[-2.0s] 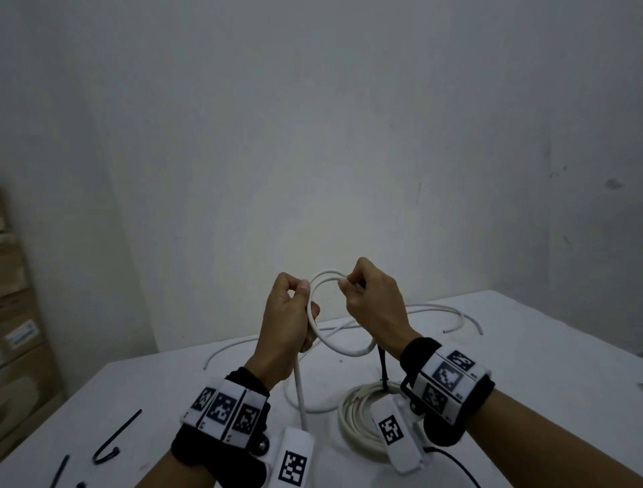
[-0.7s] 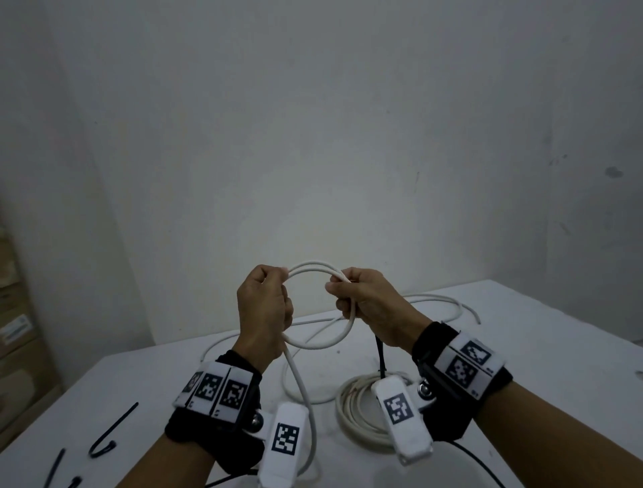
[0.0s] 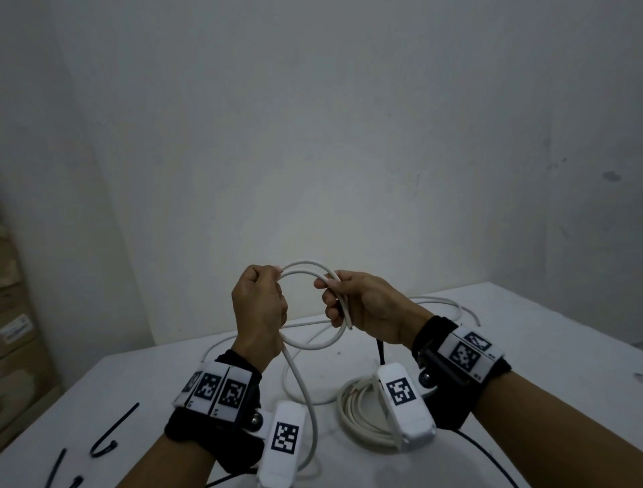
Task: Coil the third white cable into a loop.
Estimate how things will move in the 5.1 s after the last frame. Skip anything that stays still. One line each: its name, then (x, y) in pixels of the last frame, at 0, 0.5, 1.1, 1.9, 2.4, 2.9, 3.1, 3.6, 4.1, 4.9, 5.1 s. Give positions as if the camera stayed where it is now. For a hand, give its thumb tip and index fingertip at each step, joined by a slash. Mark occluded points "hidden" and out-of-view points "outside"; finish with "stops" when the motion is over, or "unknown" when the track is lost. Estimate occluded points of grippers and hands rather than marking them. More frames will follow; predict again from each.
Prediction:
white cable (third): (311, 310) (320, 310) (322, 298) (270, 281) (291, 300) (300, 334) (302, 343) (309, 348) (318, 340) (317, 330) (324, 324)
left hand: (275, 274)/(280, 276) (285, 284)/(296, 290) (296, 247)/(313, 261) (223, 241)/(242, 250) (250, 275)/(265, 284) (280, 289)/(295, 302) (283, 293)/(289, 312) (286, 294)/(287, 298) (287, 314)/(302, 307) (284, 317)/(305, 292) (292, 343)/(288, 300)
right hand: (327, 281)/(315, 286) (336, 264)/(327, 271) (332, 249)/(325, 251) (354, 295)/(341, 289) (345, 259)/(331, 255) (322, 283)/(310, 286) (315, 289)/(302, 294) (310, 292)/(301, 295) (316, 284)/(307, 290) (331, 274)/(319, 281) (335, 268)/(323, 272)

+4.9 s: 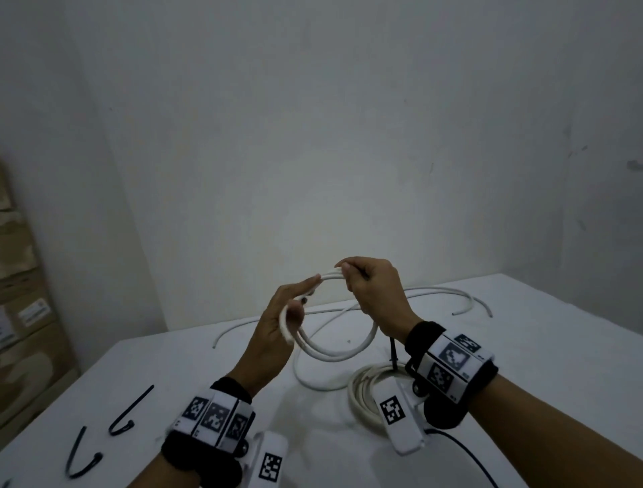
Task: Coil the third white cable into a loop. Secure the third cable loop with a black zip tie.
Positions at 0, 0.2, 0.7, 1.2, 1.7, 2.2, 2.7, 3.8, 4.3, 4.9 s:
white cable (third): (332, 317) (338, 310) (314, 314) (307, 343) (278, 342) (250, 382) (193, 389) (36, 423) (140, 383) (295, 333)
black zip tie: (127, 413) (127, 413) (127, 413) (127, 413) (127, 413) hidden hidden hidden (218, 320) (297, 322)
left hand: (300, 303)/(320, 278) (306, 329)/(302, 286) (294, 289)/(292, 308) (297, 281)/(302, 292) (246, 294)/(253, 298) (249, 313)/(248, 324) (188, 338)/(172, 343) (23, 373)/(7, 382) (124, 337)/(116, 343) (285, 285)/(278, 293)
right hand: (345, 261)/(333, 268) (349, 255)/(337, 259) (333, 263)/(320, 266) (310, 281)/(296, 290) (301, 303)/(289, 297) (254, 330)/(247, 330) (211, 330)/(217, 338) (126, 432)/(127, 429) (246, 308)/(245, 315) (313, 334)/(305, 336)

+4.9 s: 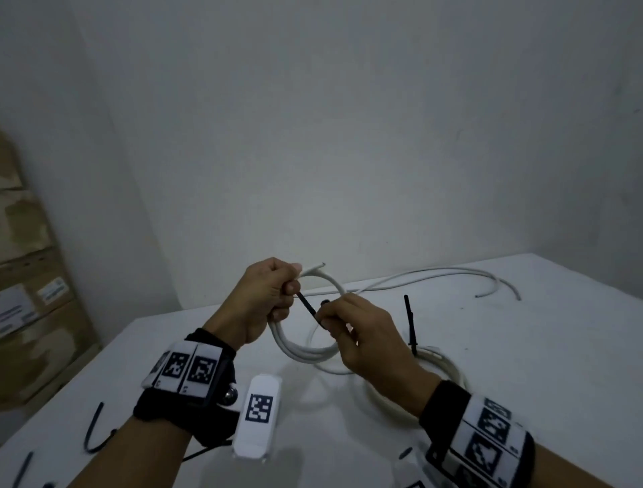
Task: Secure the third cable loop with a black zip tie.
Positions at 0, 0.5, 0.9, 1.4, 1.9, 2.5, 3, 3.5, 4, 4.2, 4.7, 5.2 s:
white cable (third): (307, 317) (310, 327) (307, 331) (311, 333) (315, 341) (313, 339) (312, 336) (317, 326) (322, 317) (333, 341) (355, 371) (364, 356)
black zip tie: (309, 307) (313, 278) (311, 295) (303, 291) (317, 302) (319, 295) (322, 296) (335, 290) (340, 277) (353, 275) (373, 308) (382, 280)
left hand: (297, 266)/(289, 274) (309, 269)/(294, 283) (305, 274)/(294, 277) (306, 275)/(306, 287) (311, 282)/(325, 278) (318, 285)/(332, 284) (316, 283)/(331, 285) (332, 270)/(346, 281) (342, 270)/(335, 279) (347, 283)/(337, 294) (368, 296)/(353, 302) (372, 287)/(359, 302)
right hand: (327, 319)/(319, 320) (339, 297)/(329, 293) (327, 303)/(317, 297) (334, 312)/(322, 306) (328, 301)/(333, 289) (325, 288)/(321, 272) (326, 289)/(322, 273) (339, 262)/(337, 268) (348, 239)/(349, 247) (360, 218)/(362, 228) (385, 249)/(377, 233) (400, 236)/(394, 249)

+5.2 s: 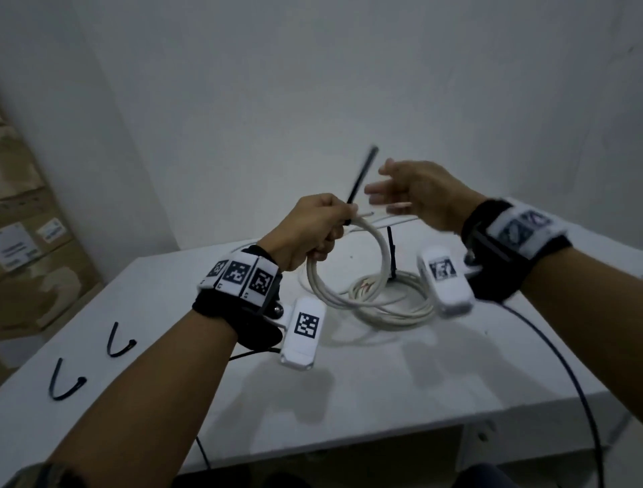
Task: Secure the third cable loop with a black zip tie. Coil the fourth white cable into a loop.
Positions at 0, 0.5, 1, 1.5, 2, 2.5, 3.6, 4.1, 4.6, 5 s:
white cable (third): (348, 264) (351, 270) (358, 259) (367, 267) (365, 276) (368, 293) (394, 295) stops
black zip tie: (361, 181) (338, 192) (312, 202) (323, 201) (319, 221) (316, 244) (346, 267) (351, 261) (354, 281) (351, 276)
left hand: (355, 206)/(344, 218) (346, 217)/(344, 224) (328, 219)/(329, 228) (339, 223)/(338, 230) (340, 249)/(337, 241) (348, 258)/(349, 261) (376, 286)/(361, 270) (381, 289)/(370, 279) (359, 249)/(353, 256) (346, 234)/(339, 237)
right hand: (383, 161)/(377, 174) (375, 237)/(370, 246) (399, 229)/(392, 234) (392, 243)/(394, 252) (394, 262)/(395, 253) (399, 270)/(398, 265) (422, 276)/(426, 271) (426, 291)/(424, 286) (415, 271)/(416, 254) (402, 237)/(402, 234)

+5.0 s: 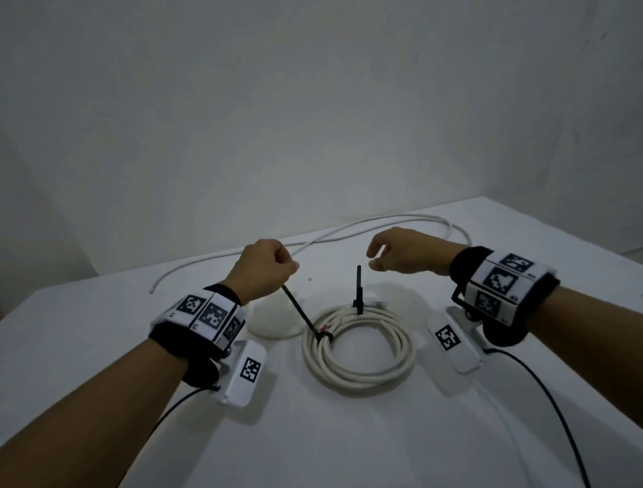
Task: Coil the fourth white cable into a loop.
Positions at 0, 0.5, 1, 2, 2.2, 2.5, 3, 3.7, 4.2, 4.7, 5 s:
white cable (fourth): (321, 237) (307, 242) (306, 205) (302, 122) (300, 63) (302, 199) (255, 309) (247, 332) (266, 351) (243, 331) (224, 342)
left hand: (297, 259)/(289, 263) (284, 262)/(278, 260) (277, 205)/(278, 211) (102, 124)/(99, 131) (118, 161)/(120, 166) (179, 205)/(193, 213) (212, 227)/(202, 251) (157, 244)/(155, 273) (150, 284)/(179, 326) (141, 225)/(154, 261) (132, 311)/(123, 335)
right hand: (368, 261)/(369, 255) (327, 234)/(319, 227) (338, 203)/(343, 206) (447, 180)/(472, 208) (444, 132)/(460, 175) (388, 185)/(384, 223) (296, 248)/(310, 227) (292, 243)/(318, 245) (303, 249)/(331, 262) (287, 250)/(313, 257) (286, 240)/(310, 253)

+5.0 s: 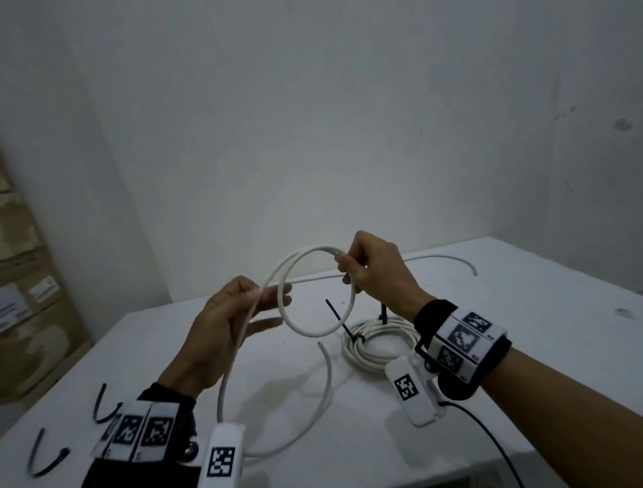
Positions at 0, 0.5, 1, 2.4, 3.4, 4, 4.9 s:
white cable (fourth): (301, 317) (294, 314) (290, 309) (239, 302) (280, 305) (286, 310) (286, 298)
left hand: (261, 291)/(257, 302) (277, 248)/(291, 267) (261, 258)/(275, 263) (204, 279)/(221, 284) (250, 271)/(238, 252) (259, 297)/(270, 301) (249, 328)/(275, 287)
right hand: (337, 257)/(351, 264) (318, 252)/(332, 256) (311, 262)/(328, 273) (281, 282)/(265, 263) (306, 265)/(289, 271) (303, 262)/(287, 271) (316, 252)/(301, 260)

